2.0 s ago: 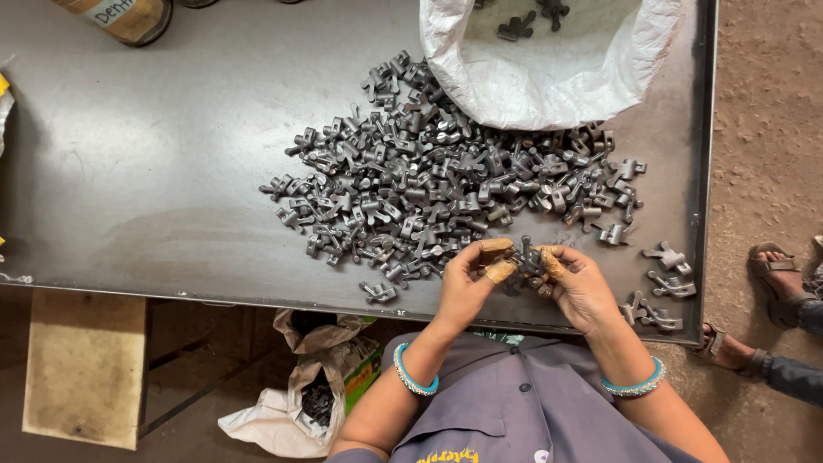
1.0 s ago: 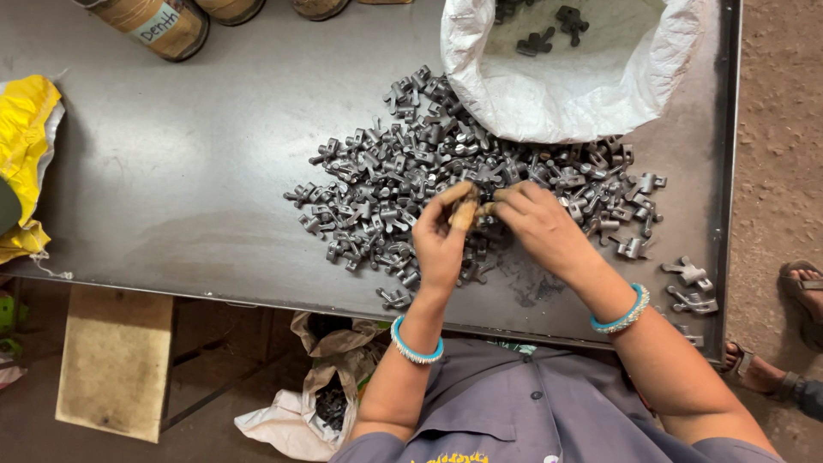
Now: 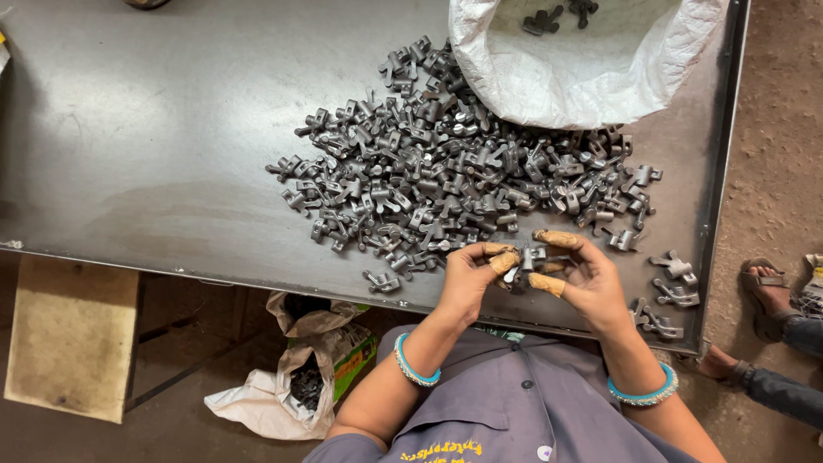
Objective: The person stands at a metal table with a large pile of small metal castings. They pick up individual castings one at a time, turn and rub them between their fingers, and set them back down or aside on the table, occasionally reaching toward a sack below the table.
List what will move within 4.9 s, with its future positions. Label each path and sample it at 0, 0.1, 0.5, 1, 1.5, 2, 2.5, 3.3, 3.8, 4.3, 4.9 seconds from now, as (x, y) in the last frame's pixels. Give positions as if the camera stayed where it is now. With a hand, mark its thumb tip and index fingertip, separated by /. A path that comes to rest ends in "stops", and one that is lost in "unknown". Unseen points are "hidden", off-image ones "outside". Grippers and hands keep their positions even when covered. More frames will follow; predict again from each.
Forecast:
small grey metal casting: hidden hidden hidden hidden (508, 198) (526, 258) (526, 266) hidden hidden hidden hidden
small grey metal casting: hidden hidden hidden hidden hidden hidden hidden (524, 251) (520, 261) (538, 260) (534, 267)
left hand: (510, 258)/(512, 249) (506, 256)/(511, 253) (497, 249)/(510, 261) (525, 224)/(506, 223) (496, 186)/(490, 149) (501, 248)/(506, 234) (495, 254)/(500, 254) (498, 228)/(493, 192) (492, 254)/(495, 217) (500, 260)/(513, 233) (522, 265)/(515, 256)
right hand: (543, 282)/(547, 243) (543, 284)/(544, 251) (542, 265)/(539, 253) (544, 229)/(545, 213) (522, 210)/(528, 203) (553, 252)/(556, 240) (552, 254)/(541, 254) (511, 261)/(522, 240) (511, 281)/(530, 245) (542, 273)/(546, 255) (550, 261)/(536, 261)

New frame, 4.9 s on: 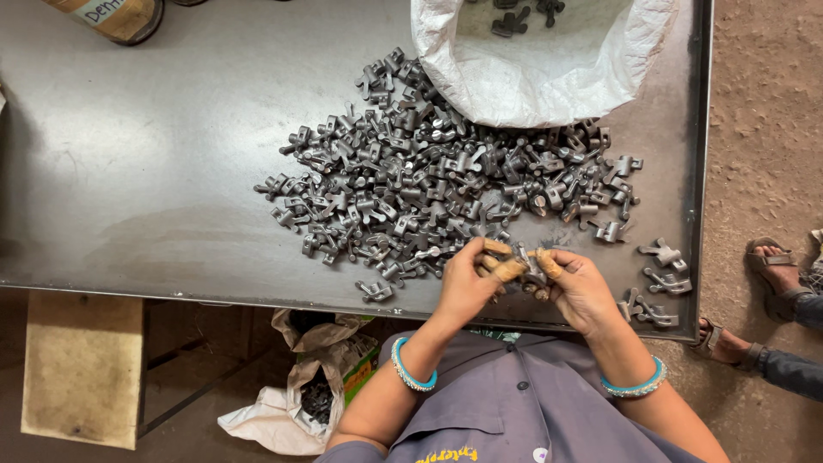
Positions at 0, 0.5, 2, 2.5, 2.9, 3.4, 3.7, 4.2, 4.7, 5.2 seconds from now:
small grey metal casting: hidden hidden hidden (510, 229) (507, 229) (537, 244) (541, 244) (529, 247) (520, 251) (500, 248)
left hand: (515, 264)/(508, 255) (489, 155)/(483, 120) (500, 174)/(500, 143) (489, 256)/(482, 221) (487, 268)/(488, 228) (485, 264)/(494, 231) (499, 246)/(505, 231) (510, 232)/(510, 226) (499, 239)/(500, 231) (477, 230)/(476, 228)
right hand: (545, 258)/(531, 259) (507, 264)/(509, 243) (526, 231)/(520, 204) (528, 267)/(532, 232) (518, 245)/(507, 214) (557, 245)/(551, 234) (562, 240)/(545, 233) (576, 233)/(536, 237) (565, 238)/(538, 234) (553, 240)/(537, 231)

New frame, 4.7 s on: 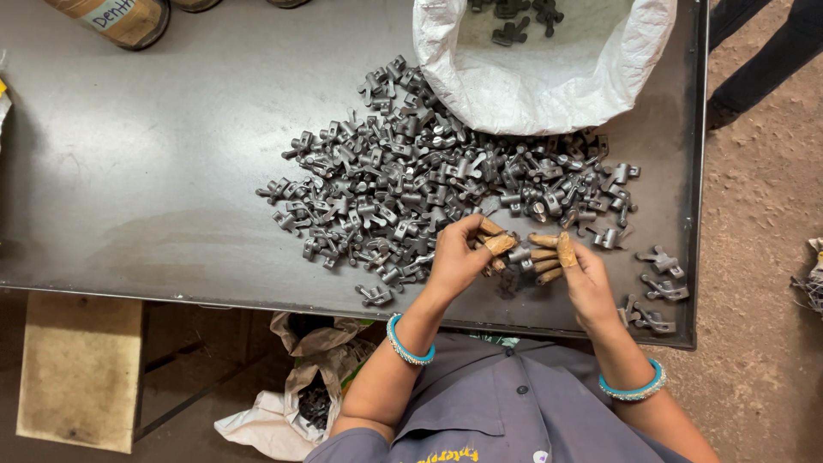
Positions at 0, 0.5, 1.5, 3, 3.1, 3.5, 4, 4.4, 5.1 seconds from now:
small grey metal casting: (519, 257) (499, 253) (295, 342) hidden hidden hidden hidden hidden hidden
left hand: (498, 245)/(499, 237) (476, 236)/(476, 233) (281, 331)/(281, 336) (491, 249)/(485, 247) (487, 245)/(482, 241) (485, 240)/(477, 216) (472, 228)/(502, 230) (463, 233)/(487, 254) (472, 233)/(503, 230)
right hand: (564, 244)/(537, 240) (552, 246)/(536, 237) (583, 231)/(576, 222) (516, 261)/(517, 239) (518, 245)/(512, 236) (530, 151)/(555, 114) (490, 254)/(518, 216) (488, 265)/(521, 224) (485, 246)/(502, 221)

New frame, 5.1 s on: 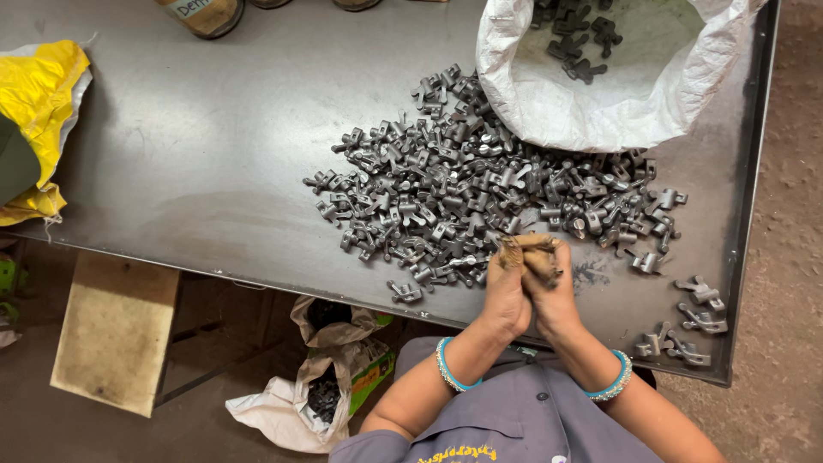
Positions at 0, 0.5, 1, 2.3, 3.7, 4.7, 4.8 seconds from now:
left hand: (506, 243)/(536, 244) (416, 201)/(444, 217) (511, 247)/(502, 230) (520, 262)/(523, 270) (544, 247)/(551, 278) (527, 278)/(517, 228) (529, 285)/(515, 230)
right hand: (516, 258)/(535, 236) (521, 293)/(544, 265) (530, 225)/(506, 232) (539, 285)/(556, 233) (539, 266)/(549, 223) (568, 268)/(564, 254) (566, 270)/(563, 256)

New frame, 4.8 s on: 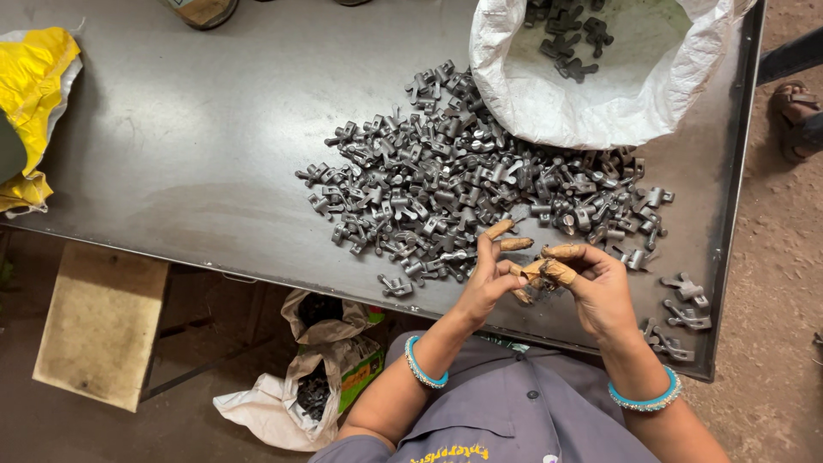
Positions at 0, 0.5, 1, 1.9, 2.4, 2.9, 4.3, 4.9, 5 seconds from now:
small grey metal casting: hidden hidden hidden hidden (508, 245) (529, 259) (378, 263) hidden hidden
small grey metal casting: hidden hidden hidden hidden hidden hidden (508, 222) (557, 211) (570, 225)
left hand: (519, 281)/(507, 227) (532, 290)/(505, 215) (552, 304)/(557, 237) (425, 287)/(416, 232) (424, 248)/(406, 203) (480, 239)/(473, 217) (370, 271)/(361, 269) (269, 411)/(267, 418) (266, 419)/(265, 423)
right hand: (556, 267)/(553, 253) (566, 275)/(547, 272) (518, 311)/(530, 295) (484, 268)/(459, 237) (503, 258)/(499, 221) (524, 268)/(524, 251) (491, 234)/(498, 211) (555, 226)/(551, 217) (559, 235)/(551, 225)

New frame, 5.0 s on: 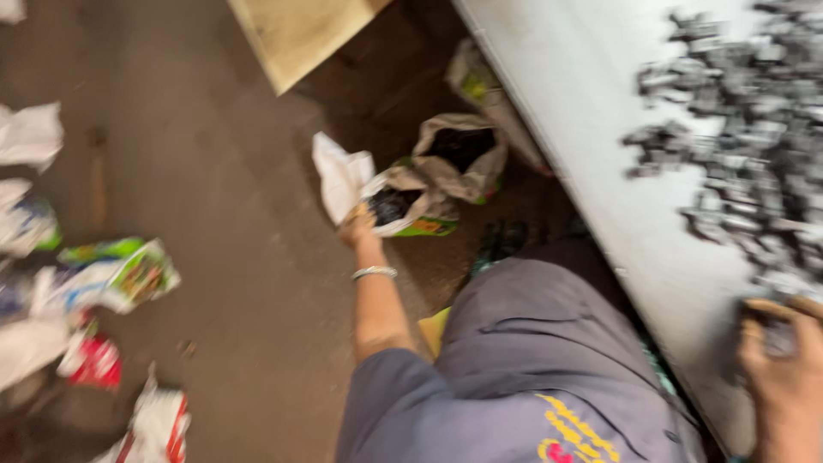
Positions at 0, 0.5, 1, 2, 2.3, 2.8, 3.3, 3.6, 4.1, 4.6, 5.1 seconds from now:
small grey metal casting: (775, 334) (686, 318) (685, 307) hidden hidden hidden hidden hidden hidden hidden hidden
small grey metal casting: hidden hidden hidden hidden (701, 265) (697, 318) hidden hidden hidden hidden hidden
small grey metal casting: hidden hidden hidden hidden hidden hidden hidden (733, 269) (694, 307) hidden hidden
small grey metal casting: hidden hidden hidden hidden hidden hidden hidden hidden (769, 278) (769, 278) (726, 299)
left hand: (358, 187)/(353, 188) (522, 84)/(507, 67) (662, 287)/(695, 276) (662, 240)/(727, 177) (649, 258)/(704, 213) (673, 263)/(713, 221) (676, 260)/(712, 220) (677, 262)/(708, 230) (678, 297)/(697, 288) (695, 264)/(719, 231) (704, 254)/(730, 225)
right hand: (747, 327)/(756, 314) (667, 325)/(710, 313) (710, 324)/(702, 311) (718, 235)/(742, 206) (687, 285)/(734, 272) (716, 339)/(711, 320) (761, 285)/outside (723, 282)/(772, 259) (699, 319)/(695, 305) (801, 297)/outside (683, 320)/(741, 316)

